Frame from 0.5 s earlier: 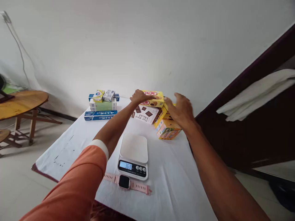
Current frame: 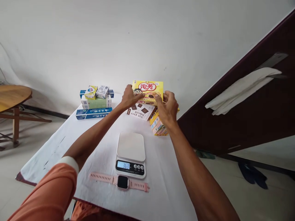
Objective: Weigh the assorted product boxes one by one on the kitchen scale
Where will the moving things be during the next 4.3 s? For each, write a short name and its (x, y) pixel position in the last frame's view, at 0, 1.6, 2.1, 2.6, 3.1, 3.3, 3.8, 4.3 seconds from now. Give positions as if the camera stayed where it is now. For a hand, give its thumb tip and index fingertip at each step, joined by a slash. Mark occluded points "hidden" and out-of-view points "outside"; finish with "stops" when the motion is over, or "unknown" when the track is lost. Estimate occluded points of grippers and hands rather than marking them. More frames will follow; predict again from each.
yellow puff snack box with red lettering: (148, 92) (96, 107) (94, 104) stops
small orange carton: (159, 126) (159, 126) (159, 126) (162, 126) (151, 135) (135, 142) (132, 143) (128, 142)
left hand: (144, 95)/(134, 88) (89, 112)/(85, 107) (91, 112)/(82, 101) (109, 131)/(108, 123) (109, 135)/(110, 128) (108, 134)/(109, 127) (109, 136)/(110, 129) (109, 141)/(110, 141)
right hand: (155, 94)/(160, 92) (151, 152)/(155, 148) (153, 149)/(156, 146) (153, 126)/(169, 122) (145, 141)/(160, 132) (128, 148)/(143, 135) (128, 154)/(148, 128) (131, 150)/(128, 134)

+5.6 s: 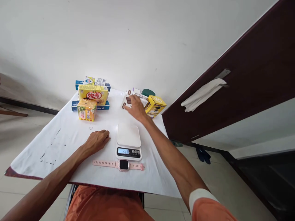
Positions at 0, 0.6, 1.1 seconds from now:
right hand: (124, 106)/(125, 98) (136, 106)/(139, 99) (136, 106)/(138, 99)

